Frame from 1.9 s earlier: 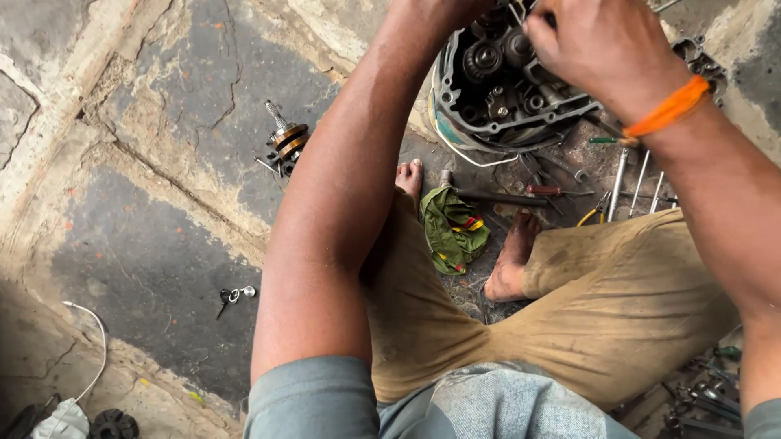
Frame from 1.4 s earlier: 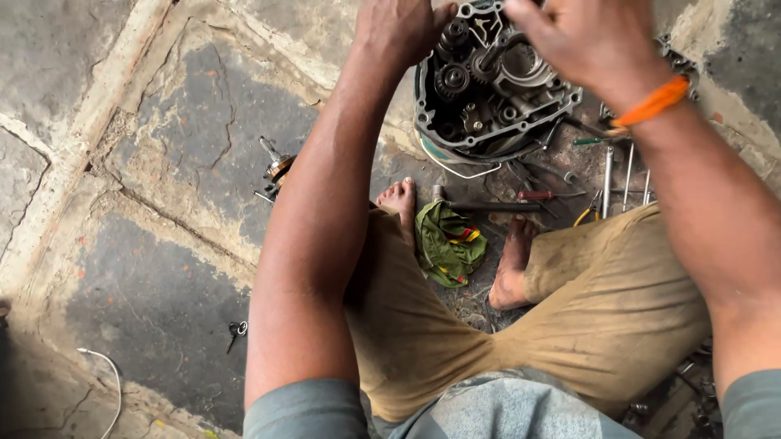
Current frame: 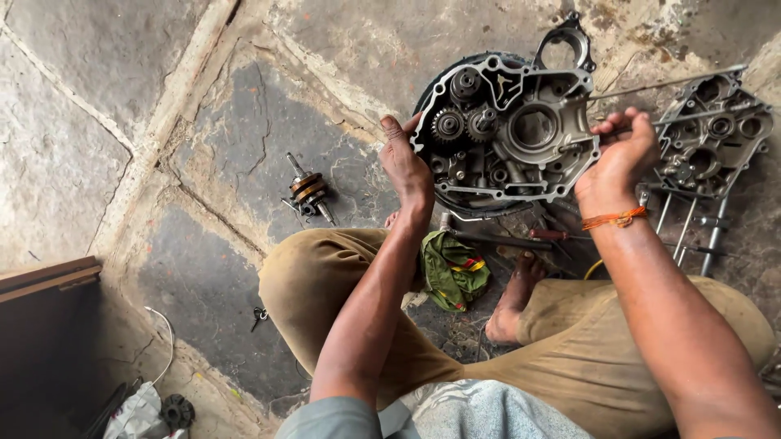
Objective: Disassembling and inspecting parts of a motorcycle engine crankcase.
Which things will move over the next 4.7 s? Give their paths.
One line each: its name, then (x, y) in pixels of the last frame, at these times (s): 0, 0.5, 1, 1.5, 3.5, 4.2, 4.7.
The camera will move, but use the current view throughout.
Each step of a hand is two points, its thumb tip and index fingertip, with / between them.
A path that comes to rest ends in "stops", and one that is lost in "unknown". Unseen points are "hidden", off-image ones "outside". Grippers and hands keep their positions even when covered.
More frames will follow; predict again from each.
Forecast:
left hand: (383, 120)/(419, 113) (385, 138)/(417, 125) (395, 129)/(425, 124) (386, 120)/(419, 116) (375, 128)/(414, 112) (372, 117)/(399, 105) (409, 93)/(368, 72)
right hand: (643, 115)/(629, 115) (649, 100)/(629, 97) (659, 83)/(639, 83) (648, 94)/(629, 94) unknown

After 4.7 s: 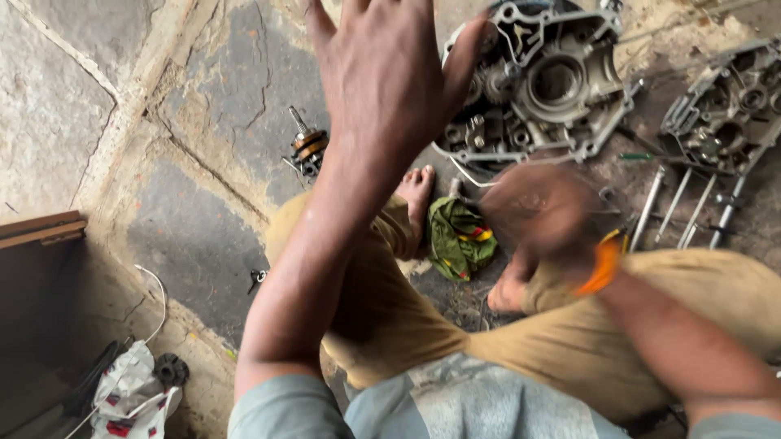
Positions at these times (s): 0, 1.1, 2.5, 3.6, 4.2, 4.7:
green rag: (460, 239) (502, 273) outside (679, 42) (706, 27) outside
left hand: (471, 21)/outside (415, 100)/(402, 34) (450, 123)/(429, 116) (441, 115)/(442, 115) (433, 116)/(436, 117) (431, 109)/(432, 116)
right hand: (500, 209)/(497, 201) (537, 243)/(533, 227) (565, 82)/(578, 93) (561, 69)/(583, 65) (586, 55)/(582, 70) (601, 72)/(591, 52)

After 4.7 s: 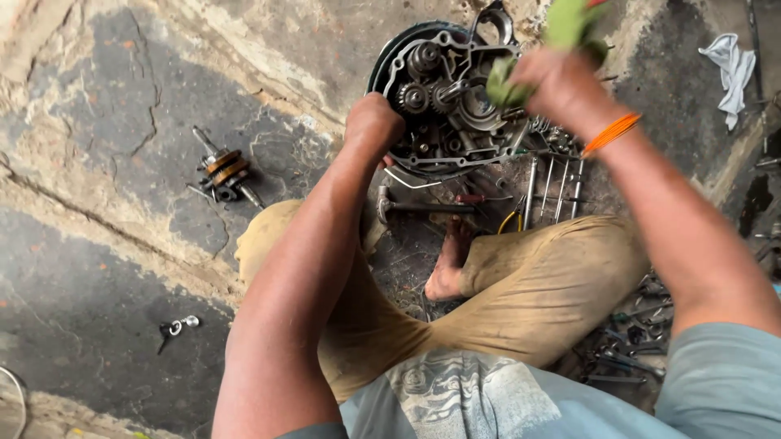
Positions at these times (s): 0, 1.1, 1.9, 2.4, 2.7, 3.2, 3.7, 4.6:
crankcase half with gears: (454, 101) (458, 86) (472, 71) (472, 71) (467, 74) (447, 67) (443, 65) (444, 61)
green rag: (561, 43) (431, 216) (431, 216) (493, 198) (576, 107) (577, 60) (565, 56) (585, 50)
left hand: (391, 126)/(391, 133) (394, 108)/(383, 120) (430, 64)/(395, 28) (408, 74)/(393, 57) (426, 115)/(385, 32) (401, 94)/(358, 28) (383, 86)/(365, 57) (391, 81)/(373, 71)
right hand: (526, 92)/(516, 77) (506, 176)/(521, 151) (480, 212)/(467, 190) (519, 169)/(528, 164) (590, 105)/(597, 92) (586, 43)/(591, 46) (606, 4)/(600, 9) (593, 33)/(578, 20)

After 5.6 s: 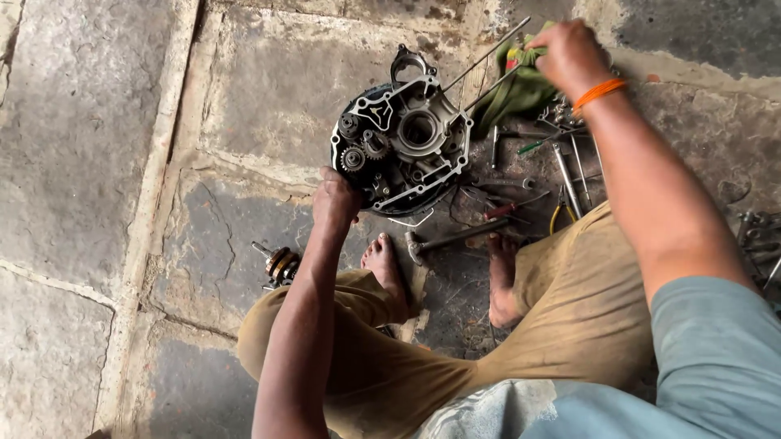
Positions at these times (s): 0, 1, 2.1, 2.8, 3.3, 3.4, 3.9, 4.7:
crankcase half with gears: (402, 140) (399, 139) (396, 137) (401, 144) (402, 127) (401, 128) (387, 126) (365, 138)
green rag: (517, 85) (496, 88) (596, 39) (465, 187) (470, 167) (422, 201) (383, 259) (409, 268)
left hand: (352, 185)/(335, 182) (351, 183)/(330, 177) (353, 185)/(332, 181) (348, 176)/(332, 177) (354, 181)/(342, 180) (352, 180)/(340, 177) (343, 178)/(323, 175) (313, 179)/(313, 185)
right hand: (522, 70)/(508, 68) (496, 105)/(476, 83) (655, 20)/(641, 26) (469, 167)/(459, 179) (448, 171)/(469, 166) (417, 192)/(438, 183) (389, 254)/(396, 238) (404, 267)/(412, 250)

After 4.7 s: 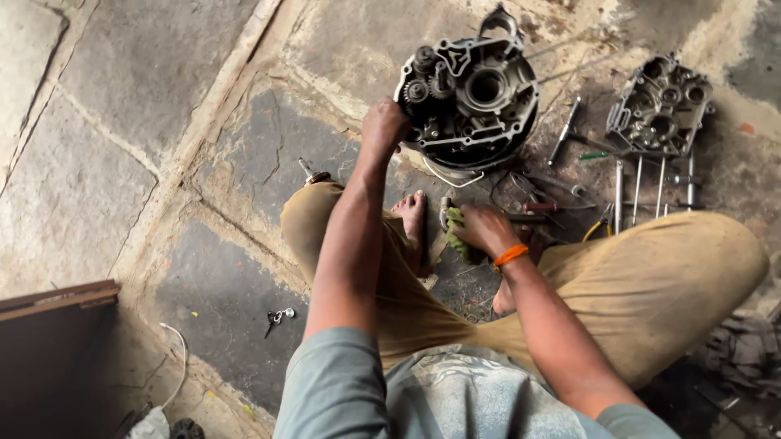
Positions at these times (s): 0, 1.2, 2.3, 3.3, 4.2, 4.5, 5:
green rag: (461, 232) (483, 257) (721, 249) outside (652, 402) (594, 423) (451, 272)
crankcase half with bearings, no gears: (661, 107) (661, 107) (661, 107) outside (548, 193) (535, 188) (563, 198)
left hand: (403, 116)/(400, 123) (470, 236)/(467, 233) (561, 226)/(567, 200) (604, 222)/(584, 130) (418, 166)/(442, 164) (429, 168)/(450, 165) (470, 196)/(483, 175)
right hand: (455, 231)/(468, 218) (535, 289)/(541, 236) (728, 229)/(765, 229) outside unknown

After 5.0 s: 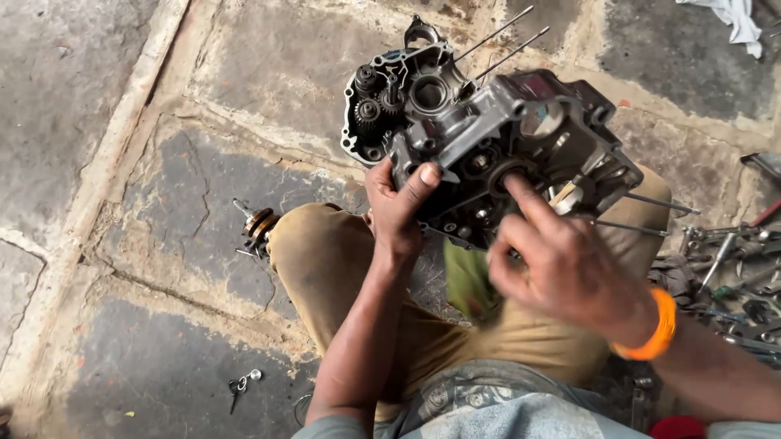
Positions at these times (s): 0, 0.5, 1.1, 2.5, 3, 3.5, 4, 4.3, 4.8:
crankcase half with bearings, no gears: (519, 152) (548, 146) (610, 89) outside (491, 9) (536, 28) (517, 56) (499, 69) (495, 180)
left hand: (432, 174)/(434, 155) (509, 202)/(485, 175) (498, 219)/(475, 140) (529, 168)/outside (320, 203)/(296, 130) (324, 150)/(357, 89) (344, 177)/(334, 135) (364, 204)/(327, 171) (477, 343)/(355, 266)
right hand: (508, 242)/(525, 241) (618, 222)/(605, 246) (684, 200)/(590, 207) (504, 119)/(472, 130) (587, 128)/(555, 93) (553, 198)/(550, 93) (477, 158)/(478, 97) (487, 164)/(479, 78) (502, 129)/(504, 76)

